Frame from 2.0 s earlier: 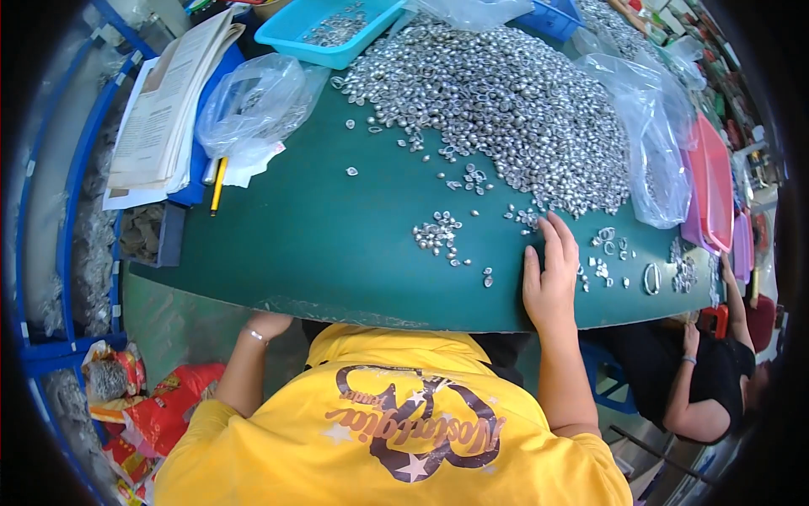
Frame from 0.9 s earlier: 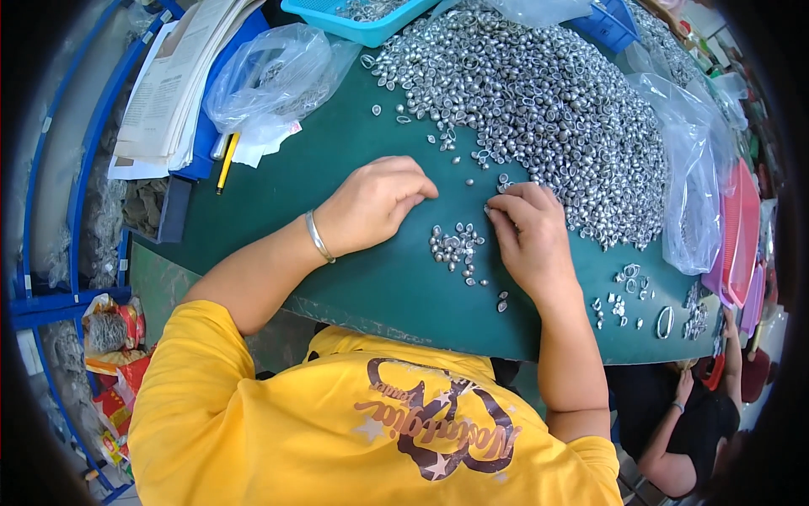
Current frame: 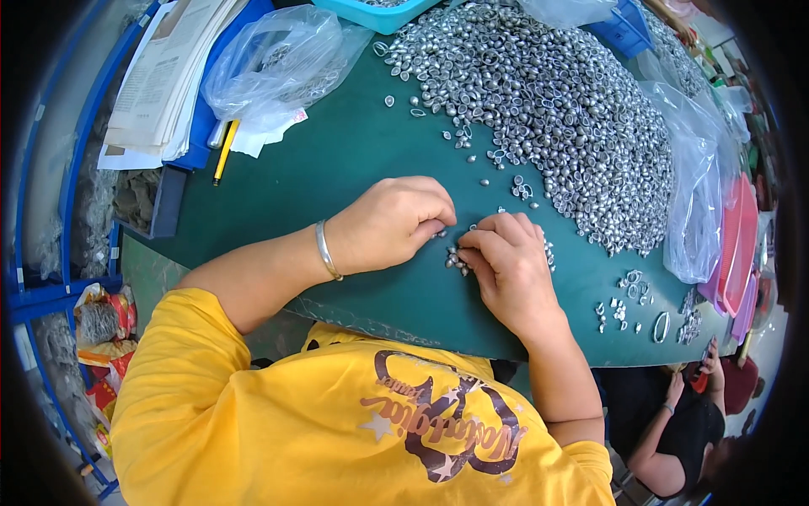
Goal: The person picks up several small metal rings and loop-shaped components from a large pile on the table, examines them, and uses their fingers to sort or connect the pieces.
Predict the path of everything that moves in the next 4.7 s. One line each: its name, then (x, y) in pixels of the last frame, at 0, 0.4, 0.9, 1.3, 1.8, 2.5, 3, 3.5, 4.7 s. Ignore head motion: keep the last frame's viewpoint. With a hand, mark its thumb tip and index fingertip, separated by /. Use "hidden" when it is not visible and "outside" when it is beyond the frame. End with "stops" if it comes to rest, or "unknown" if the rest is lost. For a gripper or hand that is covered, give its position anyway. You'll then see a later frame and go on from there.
handful of small silver metal caps: hidden hidden hidden hidden hidden hidden (396, 171) (424, 194) (418, 189)
small silver metal cap: hidden hidden hidden (492, 255) (455, 189) (438, 190) hidden hidden hidden
left hand: (441, 224)/(448, 220) (441, 217)/(451, 209) (442, 205)/(452, 201) (462, 256)/(468, 233) (445, 191)/(455, 181) (439, 183)/(450, 175) (429, 187)/(431, 180) (450, 211)/(450, 205) (435, 175)/(446, 178)
right hand: (473, 253)/(471, 243) (475, 256)/(471, 247) (463, 261)/(461, 253) (495, 244)/(483, 247) (506, 223)/(502, 214) (490, 250)/(482, 245) (524, 224)/(514, 219) (556, 185)/(555, 184) (499, 176)/(500, 173)

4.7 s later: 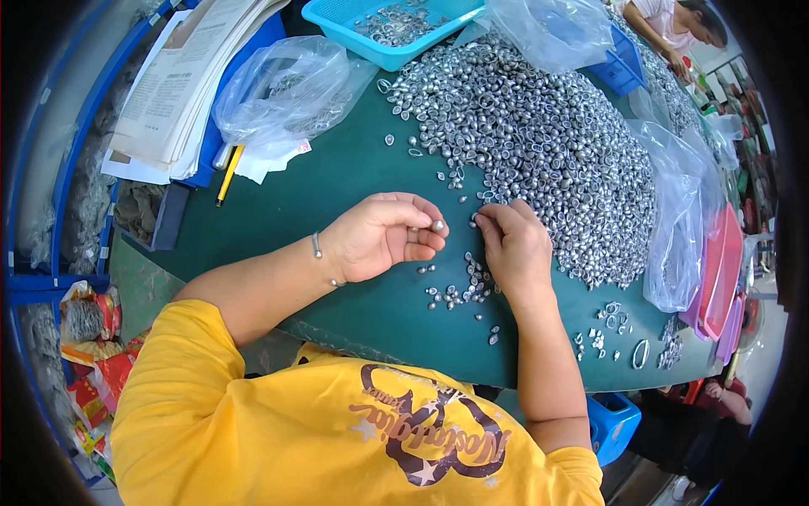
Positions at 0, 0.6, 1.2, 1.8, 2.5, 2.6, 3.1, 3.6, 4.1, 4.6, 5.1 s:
handful of small silver metal caps: (413, 228) (419, 242) hidden hidden (422, 223) (422, 223) (421, 225) (419, 227) (440, 233) (460, 240) (459, 232)
small silver metal cap: (437, 226) (458, 245) hidden hidden hidden hidden hidden hidden hidden hidden hidden
small silver metal cap: hidden hidden hidden hidden hidden hidden (506, 235) (537, 235) (551, 230) hidden hidden
left hand: (430, 216)/(440, 218) (453, 254)/(454, 242) (427, 231)/(440, 227) (433, 234)/(443, 229) (432, 236)/(440, 231) (431, 236)/(439, 231) (431, 240)/(441, 235) (429, 242)/(439, 237) (482, 240)/(484, 228) (479, 254)/(474, 246) (482, 245)/(475, 240)
right hand: (488, 216)/(489, 213) (538, 235)/(535, 228) (557, 232)/(550, 230) (530, 225)/(525, 215) (522, 236)/(521, 227) (535, 234)/(534, 222) (513, 238)/(514, 231) (549, 236)/(535, 225) (595, 207)/(548, 201) (582, 213)/(574, 204) (574, 191)/(576, 189)

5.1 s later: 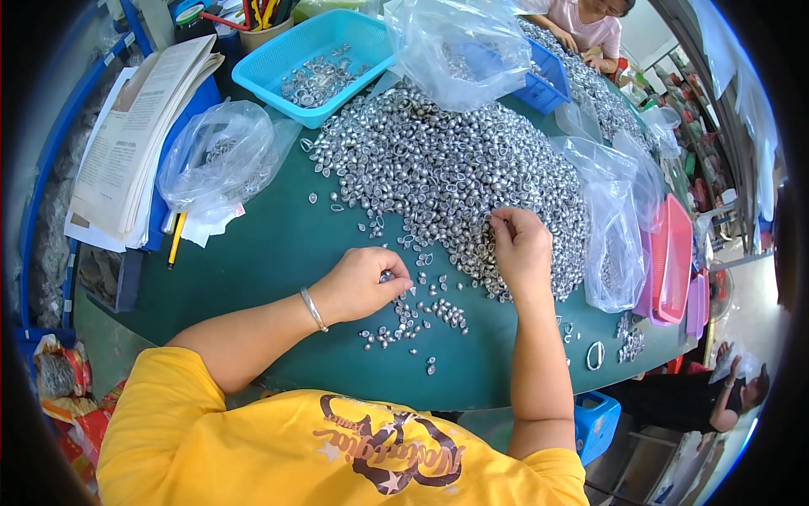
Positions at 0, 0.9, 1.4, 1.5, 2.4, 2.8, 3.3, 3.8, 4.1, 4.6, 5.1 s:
handful of small silver metal caps: (386, 276) hidden hidden hidden (373, 264) (375, 264) (378, 265) (377, 263) (376, 263) (336, 249) (332, 256)
small silver metal cap: hidden hidden hidden hidden hidden (479, 204) (414, 266) (416, 269) (417, 266) (371, 242) (374, 260)
left hand: (408, 285)/(402, 281) (412, 267)/(414, 264) (391, 245)/(391, 240) (391, 246)/(391, 241) (388, 235)/(394, 239) (380, 232)/(385, 228) (408, 268)/(408, 265) (409, 266)/(410, 257) (405, 262)/(410, 252) (368, 250)/(370, 236) (370, 264)/(385, 260)
right hand: (495, 221)/(497, 218) (432, 269)/(431, 260) (485, 211)/(488, 210) (484, 218)/(483, 221) (490, 214)/(493, 211) (478, 211)/(481, 204) (418, 275)/(421, 262) (421, 273)/(415, 266) (428, 269)/(420, 269) (387, 281)/(387, 269) (409, 272)/(417, 260)

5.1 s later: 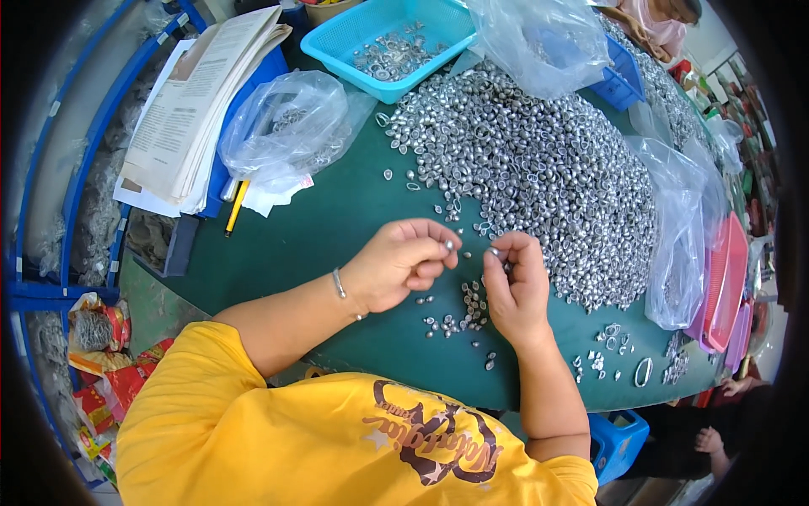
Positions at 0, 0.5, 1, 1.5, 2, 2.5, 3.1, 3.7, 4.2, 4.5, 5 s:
handful of small silver metal caps: (405, 236) (399, 244) (370, 234) (370, 231) (371, 233) hidden hidden (370, 233) stops
small silver metal cap: hidden hidden hidden hidden (493, 244) (522, 246) hidden hidden hidden hidden hidden
left hand: (444, 249)/(460, 246) (409, 213)/(412, 234) (371, 202)/(379, 219) stops
right hand: (483, 262)/(493, 250) (446, 200)/(442, 164) (459, 320)/(451, 271) (484, 213)/(478, 203) (499, 240)/(495, 242) (524, 245)/(522, 232) (492, 245)/(491, 241) (492, 258)/(494, 239) (460, 250)/(458, 242) (497, 239)/(490, 232) (477, 230)/(477, 226)

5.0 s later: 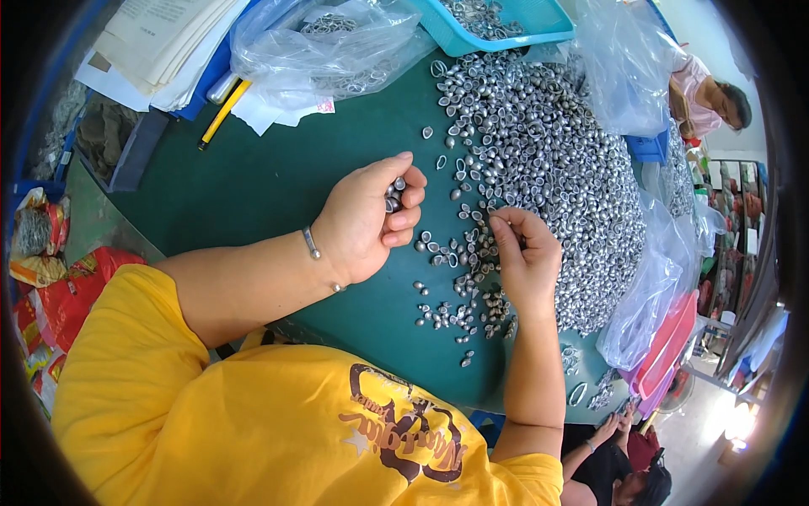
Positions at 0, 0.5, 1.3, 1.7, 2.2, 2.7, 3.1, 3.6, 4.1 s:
handful of small silver metal caps: (394, 195) (393, 195) (394, 196) (387, 173) (391, 178) (395, 183) (399, 176) (403, 169) hidden
left hand: (403, 157)/(410, 182) (404, 157)/(409, 183) (406, 157)/(412, 182) (397, 134)/(406, 156) (415, 197)/(417, 188) (440, 148)/(449, 155) (438, 147)/(446, 161) (427, 190)/(421, 184) (395, 228)/(391, 221)
right hand: (495, 223)/(495, 219) (519, 214)/(510, 214) (477, 195)/(477, 188) (531, 207)/(528, 200) (462, 211)/(470, 198) (488, 192)/(482, 182) (503, 191)/(497, 184) (480, 179)/(484, 177) (443, 238)/(445, 232)

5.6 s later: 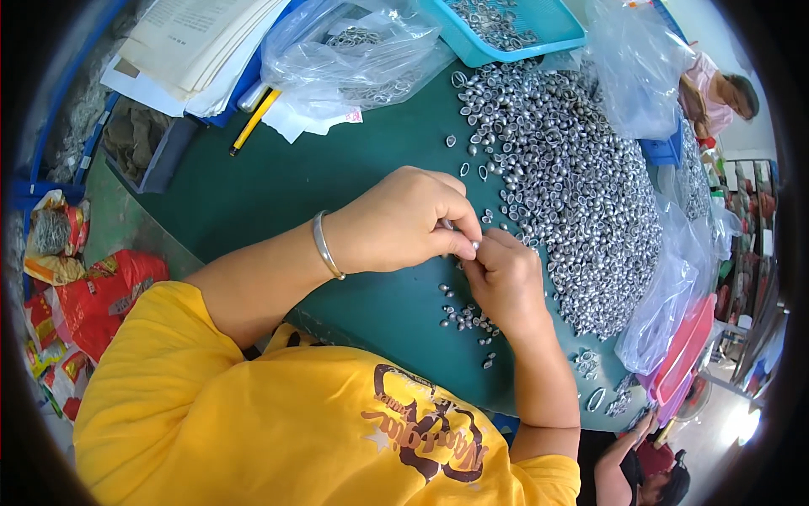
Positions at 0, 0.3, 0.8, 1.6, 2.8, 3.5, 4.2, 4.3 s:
handful of small silver metal caps: (445, 224) (447, 230) (449, 235) (448, 234) hidden (443, 195) (442, 207) hidden
small silver metal cap: hidden (491, 250) (522, 268) (490, 258) hidden hidden hidden hidden
small silver metal cap: hidden hidden hidden hidden hidden (507, 260) (529, 263) (529, 264)
left hand: (466, 251)/(469, 236) (474, 262)/(475, 247) (479, 267)/(475, 250) (480, 250)/(482, 253) (469, 205)/(477, 203) (465, 215)/(475, 204) (471, 225)/(479, 217) (470, 206)/(480, 198)
right hand: (470, 252)/(467, 241) (494, 255)/(492, 244) (542, 260)/(520, 259) (495, 265)/(496, 253) (519, 267)/(516, 268) (506, 260)/(496, 250) (532, 265)/(523, 258) (530, 266)/(525, 257)

